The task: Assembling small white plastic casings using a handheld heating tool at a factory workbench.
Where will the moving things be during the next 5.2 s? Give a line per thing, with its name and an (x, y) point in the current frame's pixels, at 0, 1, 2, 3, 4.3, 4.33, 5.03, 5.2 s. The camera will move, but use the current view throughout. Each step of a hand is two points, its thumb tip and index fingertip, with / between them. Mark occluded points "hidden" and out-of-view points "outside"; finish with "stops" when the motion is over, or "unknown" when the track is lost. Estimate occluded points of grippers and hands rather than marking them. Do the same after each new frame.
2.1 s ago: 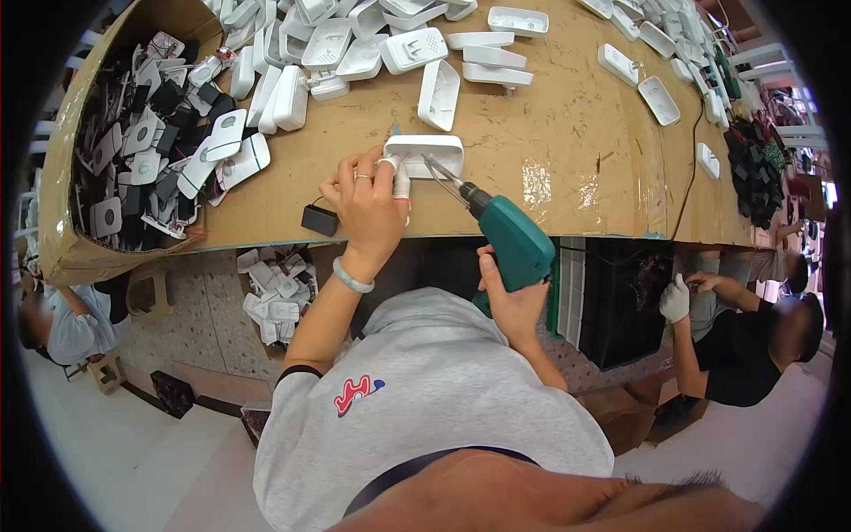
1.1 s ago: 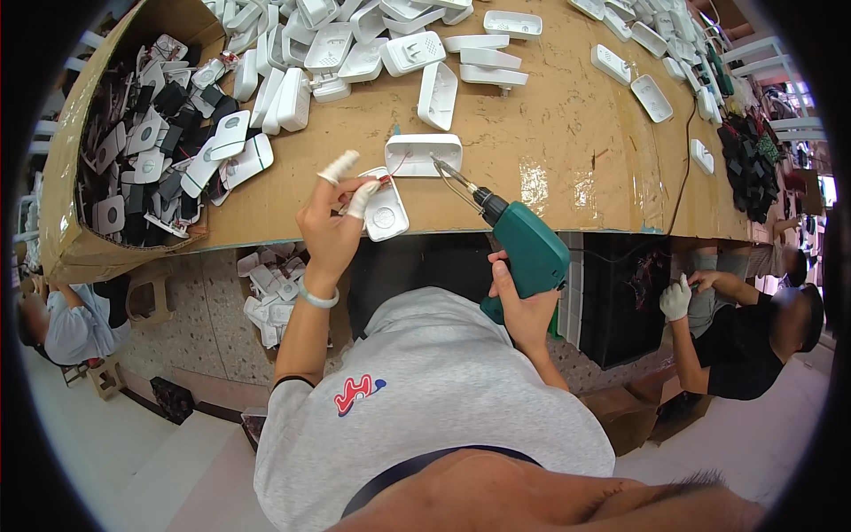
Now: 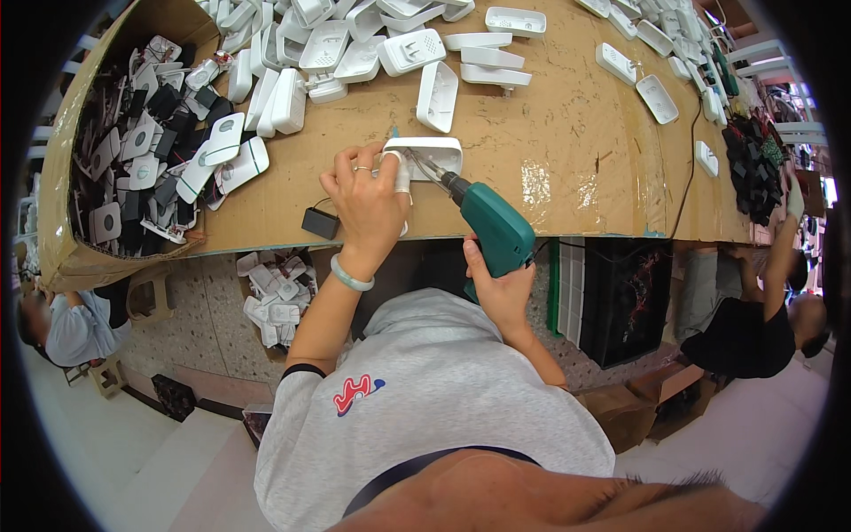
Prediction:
green soldering gun: (496, 227) (494, 227) (550, 254) (592, 232) (595, 186) (592, 183) (611, 98) (614, 79)
white plastic casing: (425, 157) (425, 157) (429, 157) (259, 306) hidden hidden hidden hidden
white cover with wires and black module: (382, 202) (383, 200) (385, 198) (266, 320) hidden hidden hidden hidden
left hand: (396, 172)/(393, 160) (396, 174)/(393, 160) (398, 175)/(396, 163) (282, 316)/(269, 315) (327, 357)/(321, 365) (331, 359)/(326, 366) (400, 386)/(403, 387) (388, 392)/(391, 398)
right hand: (469, 242)/(472, 235) (467, 241)/(471, 240) (518, 264)/(520, 251) (556, 236)/(556, 226) (559, 192)/(555, 184) (556, 190)/(552, 182) (470, 69)/(462, 60) (292, 87)/(292, 80)

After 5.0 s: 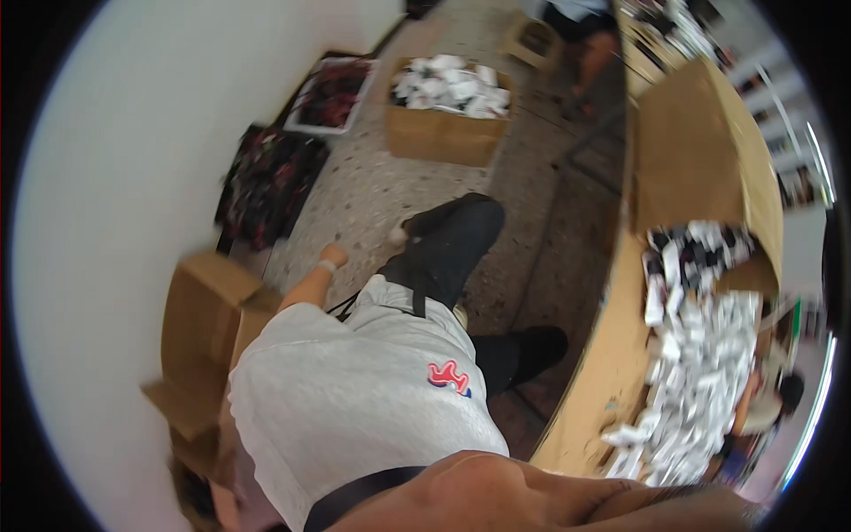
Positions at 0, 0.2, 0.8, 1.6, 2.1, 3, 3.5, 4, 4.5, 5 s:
green soldering gun: (587, 528) (594, 530) outside outside outside outside outside outside outside outside
large empty cardboard box: (210, 339) (210, 339) (204, 322) (237, 288) (477, 259) (480, 192) (566, 286) stops
left hand: (343, 256)/(339, 256) (350, 247)/(339, 244) (245, 300)/(239, 309) (137, 280)/(146, 281) (419, 153)/(401, 151) (504, 263)/(505, 253) (513, 297)/(515, 300) (689, 411)/(709, 412) (660, 417)/(688, 416) (651, 286)/(666, 296)
right hand: (637, 468)/(638, 462) (680, 385)/(679, 378) (625, 511)/(625, 506) (583, 525)/(590, 515) outside/(558, 529) (517, 518)/(521, 516) (529, 529)/(532, 526) outside (528, 528)/(532, 527) (540, 518)/(545, 516)

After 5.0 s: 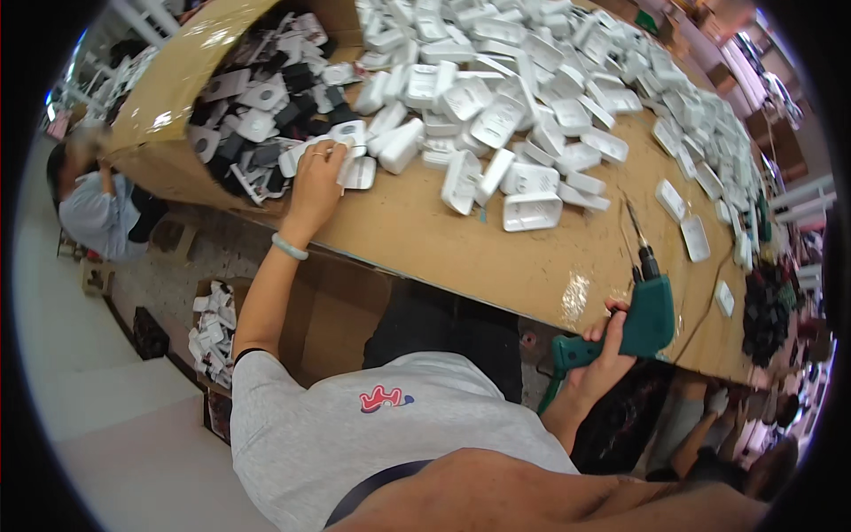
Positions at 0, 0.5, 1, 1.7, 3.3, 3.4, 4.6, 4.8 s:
green soldering gun: (648, 317) (647, 340) (646, 342) (642, 334) (532, 325) stops
white plastic casing: (460, 181) (437, 185) (492, 243) stops
white cover with wires and black module: hidden hidden hidden (328, 135) (424, 248) stops
left hand: (335, 171)/(342, 149) (418, 212)/(419, 176) (448, 235)/(448, 210) (334, 138)/(330, 136) (463, 255)/(458, 251) stops
right hand: (620, 314)/(621, 302) (619, 335)/(624, 322) (620, 335)/(623, 324) (616, 328)/(620, 316) (509, 336)/(517, 323) (509, 335)/(516, 322) (508, 329)/(512, 323) (507, 329)/(510, 326)

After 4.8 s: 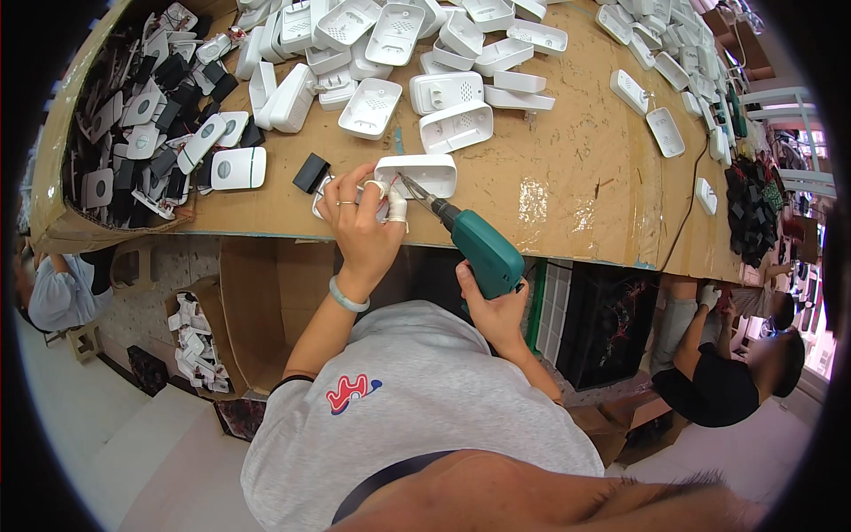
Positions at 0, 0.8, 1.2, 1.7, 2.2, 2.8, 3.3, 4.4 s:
green soldering gun: (485, 251) (507, 265) (488, 251) (484, 250) (508, 269) (503, 262) (487, 246) (485, 244)
left hand: (392, 198)/(383, 194) (390, 198)/(383, 193) (392, 194)/(384, 190) (392, 193)/(384, 190) (392, 189)/(381, 180) stops
right hand: (461, 267)/(464, 262) (475, 279)/(478, 266) (462, 264)/(464, 256) (461, 264)/(465, 261) (475, 283)/(479, 268) (471, 276)/(476, 263) (459, 260)/(462, 250) (457, 257)/(460, 250)

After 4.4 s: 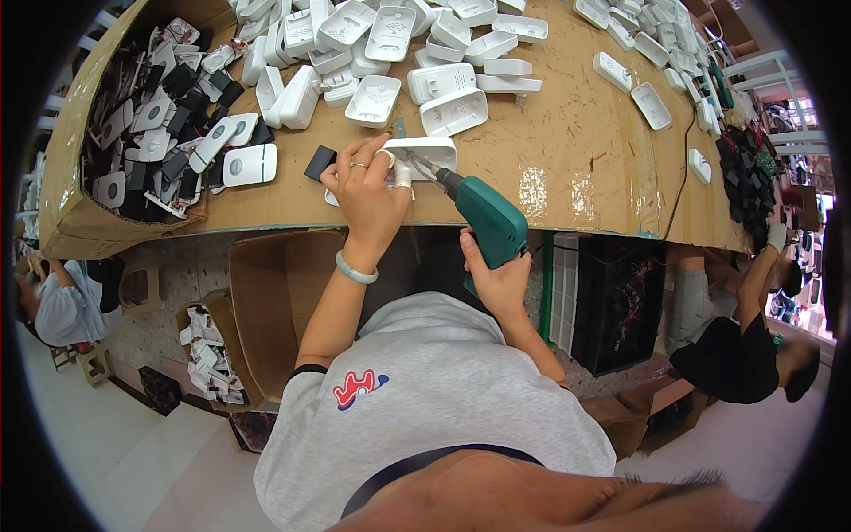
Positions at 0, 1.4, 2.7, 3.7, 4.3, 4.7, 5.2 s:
green soldering gun: (491, 221) (497, 222) (563, 242) (591, 225) (581, 223) (576, 228) (584, 238)
white plastic casing: (420, 158) (421, 158) (332, 285) stops
white cover with wires and black module: (351, 190) (351, 190) (334, 302) (319, 295) hidden hidden hidden
white plastic casing: (372, 101) (372, 101) (372, 101) (403, 135) (404, 145) (404, 145) (411, 147)
white cover with wires and black module: (213, 144) (213, 144) (213, 144) (213, 144) (266, 126) (275, 135) (325, 160)
white cover with wires and black module: (250, 165) (250, 165) (250, 165) (250, 165) (281, 162) (281, 173) (281, 173)
white cover with round grey button: (242, 129) (242, 129) (242, 129) (242, 129) (241, 141) (270, 129) (270, 129)
left hand: (394, 172)/(391, 163) (394, 171)/(391, 157) (335, 300)/(333, 298) (439, 173)/(425, 163) (310, 157)/(302, 133) (271, 136)/(279, 117) (381, 156)/(394, 131)
right hand: (465, 235)/(467, 230) (469, 239)/(471, 229) (519, 255)/(526, 241) (555, 227)/(555, 216) (543, 227)/(549, 210) (533, 236)/(541, 219) (542, 244)/(549, 229)

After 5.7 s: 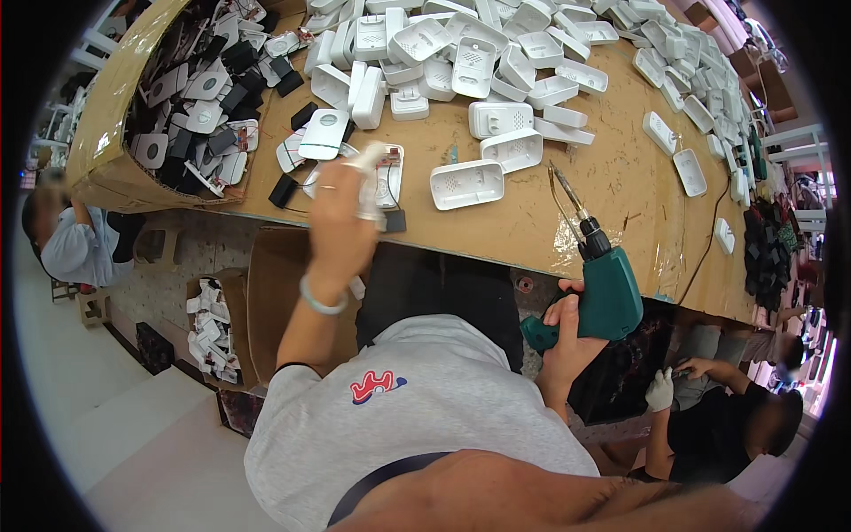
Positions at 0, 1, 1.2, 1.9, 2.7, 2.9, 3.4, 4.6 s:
green soldering gun: (609, 293) (588, 291) (569, 290) (549, 284) (539, 274) (540, 274) (539, 273) (574, 293)
white cover with wires and black module: (386, 177) (364, 160) (400, 192) (404, 214) stops
left hand: (376, 185)/(382, 159) (349, 146)/(358, 137) (434, 202)/(436, 198) (453, 206)/(453, 210) stops
right hand: (567, 291)/(576, 279) (552, 296)/(559, 282) (538, 297)/(545, 280) (520, 293)/(525, 281) (512, 283)/(519, 271) (512, 282)/(517, 278) (513, 281)/(517, 278) (542, 299)/(548, 285)

